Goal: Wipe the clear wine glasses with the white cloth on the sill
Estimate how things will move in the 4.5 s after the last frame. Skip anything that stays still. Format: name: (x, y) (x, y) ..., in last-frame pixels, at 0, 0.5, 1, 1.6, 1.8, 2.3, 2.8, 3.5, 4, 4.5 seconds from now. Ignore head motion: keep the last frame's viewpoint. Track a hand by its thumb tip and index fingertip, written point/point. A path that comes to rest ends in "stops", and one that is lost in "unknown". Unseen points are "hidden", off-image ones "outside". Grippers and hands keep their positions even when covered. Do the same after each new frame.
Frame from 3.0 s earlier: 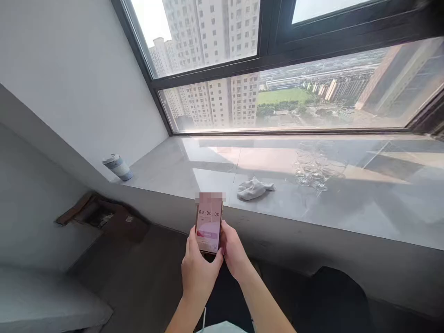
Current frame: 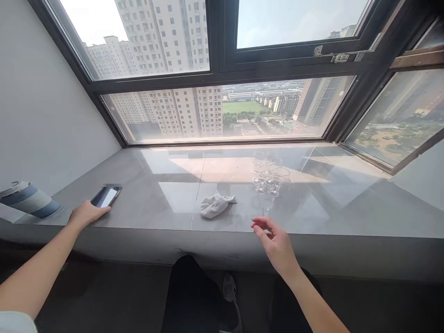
smartphone: (110, 212) (101, 196) stops
white cloth: (216, 205) (214, 206) (280, 212) (287, 210) (283, 208) (287, 211) (280, 210) (289, 213) (287, 211) (289, 210)
clear wine glass: (259, 177) (259, 177) (259, 177) (256, 174) (240, 179) (198, 198) (197, 198) (198, 198) (196, 198) (174, 171)
right hand: (254, 225)/(251, 221) (211, 208)/(210, 192) (283, 213)/(284, 200) (289, 209)/(293, 200) (289, 209)/(292, 201) (287, 210)/(293, 203) (284, 211)/(294, 202) (257, 206)/(258, 198) (276, 208)/(279, 201) (277, 209)/(278, 200)

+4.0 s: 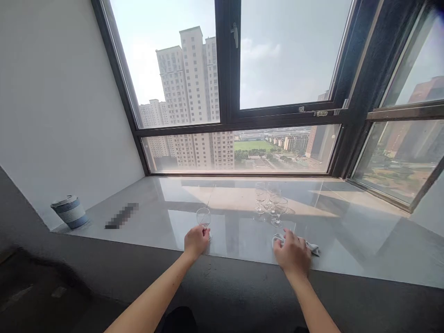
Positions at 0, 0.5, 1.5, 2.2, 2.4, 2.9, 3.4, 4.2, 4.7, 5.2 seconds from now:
clear wine glass: (203, 220) (187, 195) (184, 191) stops
clear wine glass: (277, 211) (277, 211) (277, 211) (227, 200) (193, 201) (178, 198) stops
clear wine glass: (262, 203) (262, 203) (262, 203) (262, 203) (262, 203) (262, 203) (262, 203) (260, 197) (201, 206) (169, 208)
left hand: (208, 227)/(206, 234) (191, 201)/(189, 207) (265, 214)/(260, 210) (229, 206)/(228, 208) (197, 206)/(195, 206) (184, 203)/(181, 203) (186, 201)/(179, 203) (262, 204)/(257, 202) (205, 212)/(204, 214) (176, 212)/(172, 216)

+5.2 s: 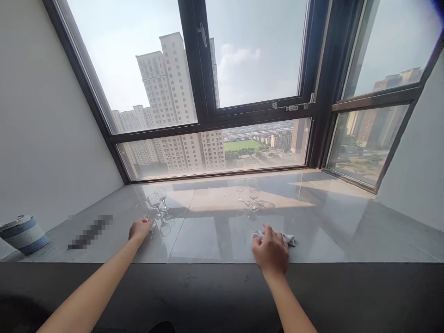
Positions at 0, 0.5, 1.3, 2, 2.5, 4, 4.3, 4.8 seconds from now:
clear wine glass: (253, 200) (253, 200) (235, 197) (176, 197) stops
clear wine glass: (242, 192) (242, 192) (242, 192) (242, 192) (242, 192) (168, 207) stops

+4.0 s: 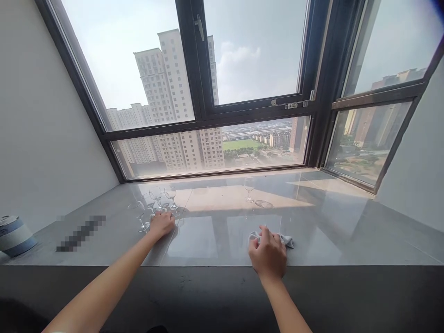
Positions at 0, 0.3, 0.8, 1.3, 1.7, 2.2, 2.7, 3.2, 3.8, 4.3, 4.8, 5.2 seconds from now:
clear wine glass: (249, 191) (249, 191) (249, 191) (232, 196) (218, 202) (139, 217) (131, 213) (128, 220) stops
left hand: (173, 218)/(173, 219) (171, 218)/(171, 214) (215, 225)/(219, 216) unknown

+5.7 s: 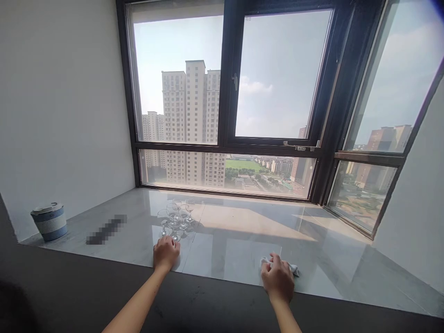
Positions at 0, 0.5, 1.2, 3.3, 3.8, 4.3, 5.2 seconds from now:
white cloth: (280, 266) (280, 267) (280, 265) (201, 234) stops
left hand: (175, 242)/(174, 245) (182, 248)/(183, 237) (210, 264)/(210, 258) (213, 270)/(215, 251) stops
right hand: (270, 263)/(270, 255) (270, 263)/(270, 254) (271, 262)/(276, 250) (192, 229)/(198, 216) (195, 225)/(198, 220) (200, 219)/(198, 220) (195, 227)/(196, 228)

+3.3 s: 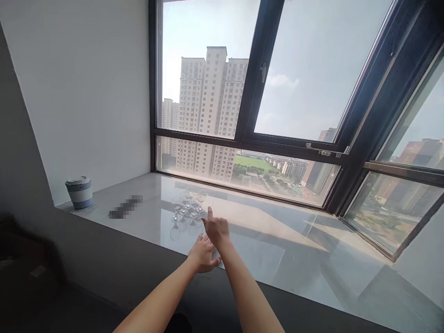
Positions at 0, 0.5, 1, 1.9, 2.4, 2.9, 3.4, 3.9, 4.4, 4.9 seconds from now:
white cloth: (212, 225) (210, 223) (212, 222) (211, 224) (224, 216) (212, 239) (225, 243) (242, 247) stops
clear wine glass: (192, 215) (192, 215) (192, 215) (192, 215) (192, 215) (192, 215) (192, 215) (192, 215) (206, 216) (242, 211)
left hand: (220, 259)/(223, 242) (221, 260)/(223, 244) (222, 259)/(220, 245) (221, 260)/(222, 245) (218, 254)/(221, 235) (211, 243)/(213, 223) (215, 247)/(214, 225) (213, 248)/(215, 230) (215, 252)/(223, 237) (216, 248)/(220, 234)
right hand: (203, 218)/(210, 207) (207, 216)/(209, 211) (213, 210)/(210, 211) (208, 217)/(207, 219) (236, 209)/(232, 204) (220, 226)/(219, 224) (227, 229)/(230, 219) (246, 301)/(241, 269) (199, 241)/(212, 211) (240, 207)/(252, 198)

